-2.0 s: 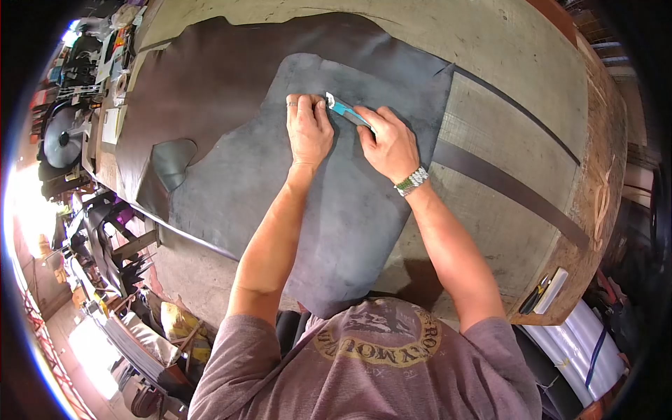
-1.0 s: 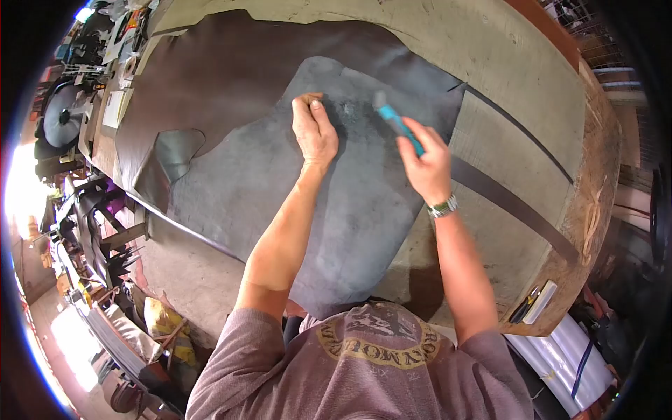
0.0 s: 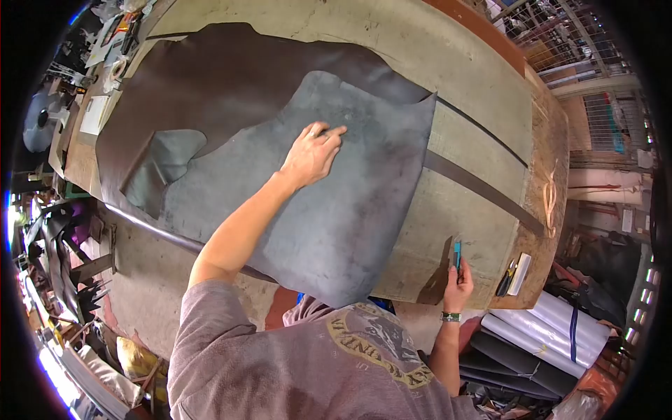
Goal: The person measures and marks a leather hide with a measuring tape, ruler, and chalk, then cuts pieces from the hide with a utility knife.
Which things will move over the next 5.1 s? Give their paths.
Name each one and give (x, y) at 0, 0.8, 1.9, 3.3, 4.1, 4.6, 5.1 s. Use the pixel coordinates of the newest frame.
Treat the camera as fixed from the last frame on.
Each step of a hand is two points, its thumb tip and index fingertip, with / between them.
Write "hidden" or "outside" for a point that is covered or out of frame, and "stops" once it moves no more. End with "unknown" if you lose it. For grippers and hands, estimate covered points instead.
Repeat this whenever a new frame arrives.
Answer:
dark brown leather hide with grey underside: (273, 157) (308, 167) (292, 163) (286, 136) (286, 112) (290, 105) (289, 113)
teal utility knife: (458, 256) (471, 268) (481, 258) (474, 265) (359, 116) (348, 108) (366, 119)
left hand: (334, 149)/(335, 145) (375, 152)/(374, 147) (363, 109)/(360, 105) (348, 99)/(348, 97) (345, 100)/(345, 98) (327, 85)/(327, 84) (337, 89)/(342, 83)
right hand: (453, 267)/(460, 259) (471, 278)/(476, 272) (481, 272)/(493, 264) (479, 267)/(482, 270) (367, 111)/(370, 108) (358, 102)/(360, 101) (372, 117)/(373, 118)

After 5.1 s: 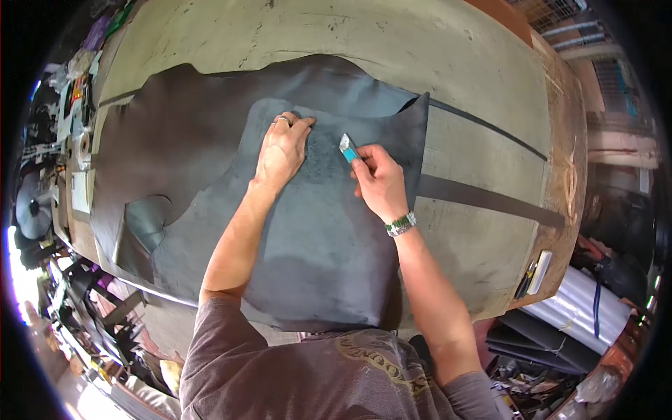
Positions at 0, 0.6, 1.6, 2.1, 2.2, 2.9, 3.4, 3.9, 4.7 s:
dark brown leather hide with grey underside: (252, 189) (252, 189) (242, 184) (242, 179) (238, 180) (237, 191) stops
teal utility knife: (351, 153) (324, 139) (320, 137) (311, 134) (313, 135) (483, 260) (475, 284) stops
left hand: (306, 130)/(310, 121) (305, 129)/(307, 125) (302, 127)/(303, 125) (298, 125)/(299, 123) (286, 121)/(286, 119) (365, 195)/(363, 193) (435, 362)/(436, 360) outside/(422, 415) (310, 346)/(309, 329)
right hand: (355, 161)/(357, 159) (331, 140)/(335, 138) (329, 143)/(333, 139) (321, 136)/(327, 135) (324, 138)/(327, 136) (493, 271)/(500, 266) (436, 369)/(431, 363) (415, 411)/(414, 407) (374, 376)/(378, 371)

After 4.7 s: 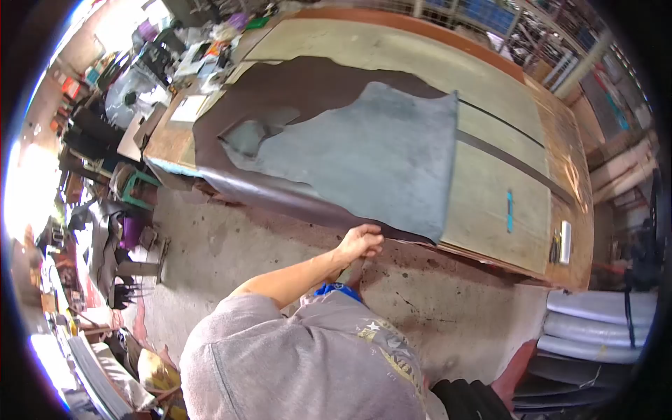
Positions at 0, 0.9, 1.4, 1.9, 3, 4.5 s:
dark brown leather hide with grey underside: (331, 147) (336, 142) (373, 143) (424, 148) (395, 135) (427, 147)
left hand: (381, 237)/(379, 231) (423, 144)/(404, 172) unknown
right hand: (419, 356)/(422, 355) (450, 222)/(451, 228) unknown

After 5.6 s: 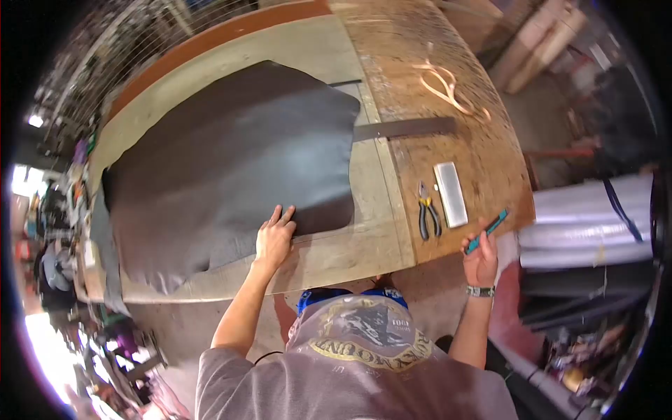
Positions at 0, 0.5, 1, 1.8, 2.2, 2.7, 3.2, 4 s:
dark brown leather hide with grey underside: (236, 168) (266, 192) (272, 196) (301, 183) (314, 207) (300, 202) (298, 179) (306, 216)
teal utility knife: (486, 232) (505, 198) (509, 192) (493, 170) (459, 174) (462, 186) (461, 177) (466, 193)
left hand: (286, 236)/(288, 231) (304, 280)/(307, 278) (367, 283)/(354, 264) (395, 187)/(389, 183) (378, 232)/(362, 233) (382, 154)/(364, 142) (382, 135)/(377, 133) (346, 262)/(331, 265)
right hand: (487, 229)/(480, 225) (503, 199)/(495, 189) (508, 183)/(497, 177) (493, 173)/(485, 164) (466, 178)/(455, 174) (469, 188)/(458, 183) (469, 183)/(458, 177) (471, 193)/(461, 190)

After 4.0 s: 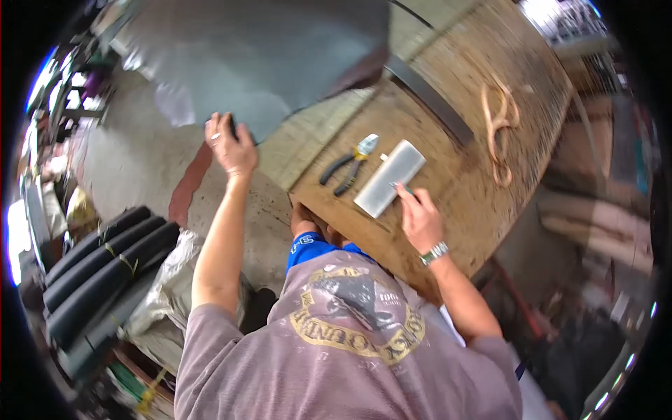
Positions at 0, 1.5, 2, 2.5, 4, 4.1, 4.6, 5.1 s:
dark brown leather hide with grey underside: (252, 58) (274, 4) (274, 4) (274, 4) hidden hidden outside (275, 38)

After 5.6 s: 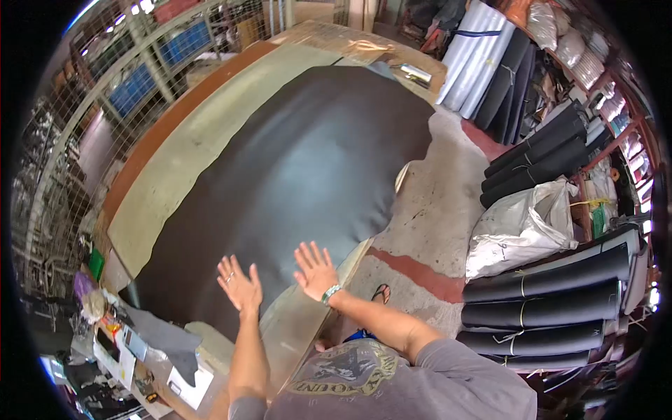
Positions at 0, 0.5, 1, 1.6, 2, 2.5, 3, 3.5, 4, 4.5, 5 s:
small white chalk piece: hidden hidden hidden (415, 63) (414, 65) (412, 67) (410, 69) (430, 85) (429, 69) hidden hidden
left hand: (252, 267)/(231, 258) (251, 259)/(230, 255) (358, 145)/(333, 139) (394, 94)/(375, 86) (403, 96)/(387, 89) (400, 95)/(386, 89) (399, 95)/(385, 90) (416, 105)/(403, 98) (420, 106)/(405, 100) (414, 96)/(396, 91) (415, 97)/(398, 92)
right hand: (300, 271)/(298, 250) (455, 222)/(456, 223) (474, 265)/(474, 272) (458, 113)/(458, 115) (416, 68)/(412, 67) (412, 71)/(410, 70) (410, 72)/(409, 71) (429, 84)/(425, 85) (424, 67)/(421, 67) (373, 42)/(371, 44) (358, 49)/(356, 54)

